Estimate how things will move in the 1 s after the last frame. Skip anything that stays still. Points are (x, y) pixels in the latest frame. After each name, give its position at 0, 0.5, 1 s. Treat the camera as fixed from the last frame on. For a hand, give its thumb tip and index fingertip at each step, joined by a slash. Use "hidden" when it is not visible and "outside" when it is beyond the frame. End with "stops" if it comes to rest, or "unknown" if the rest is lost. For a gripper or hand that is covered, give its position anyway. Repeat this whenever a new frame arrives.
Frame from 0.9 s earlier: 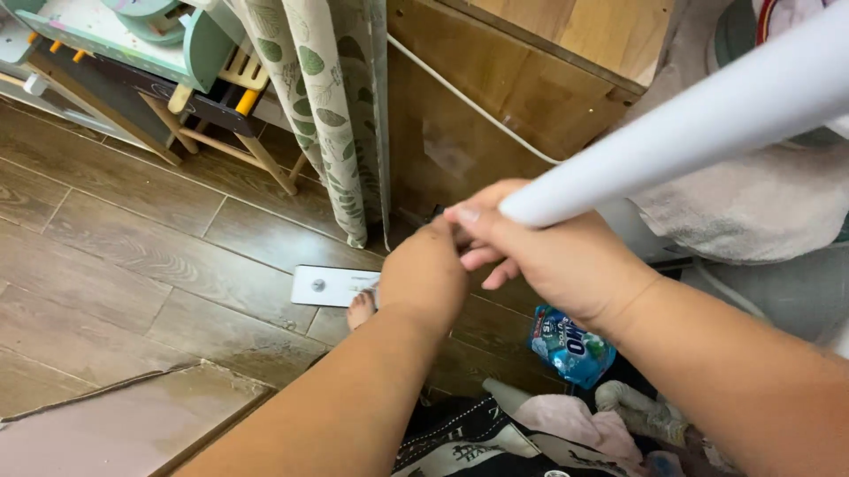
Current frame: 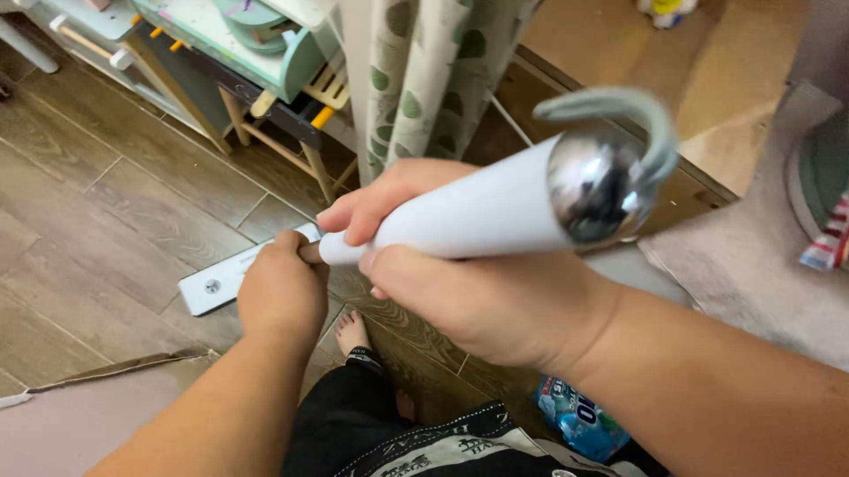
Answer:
white flat mop: (338, 248) (318, 223) (227, 107)
left hand: (320, 261)/(300, 245) (323, 243)/(353, 234) (246, 94)/(261, 90)
right hand: (376, 264)/(354, 250) (349, 240)/(329, 226) (168, 94)/(121, 52)

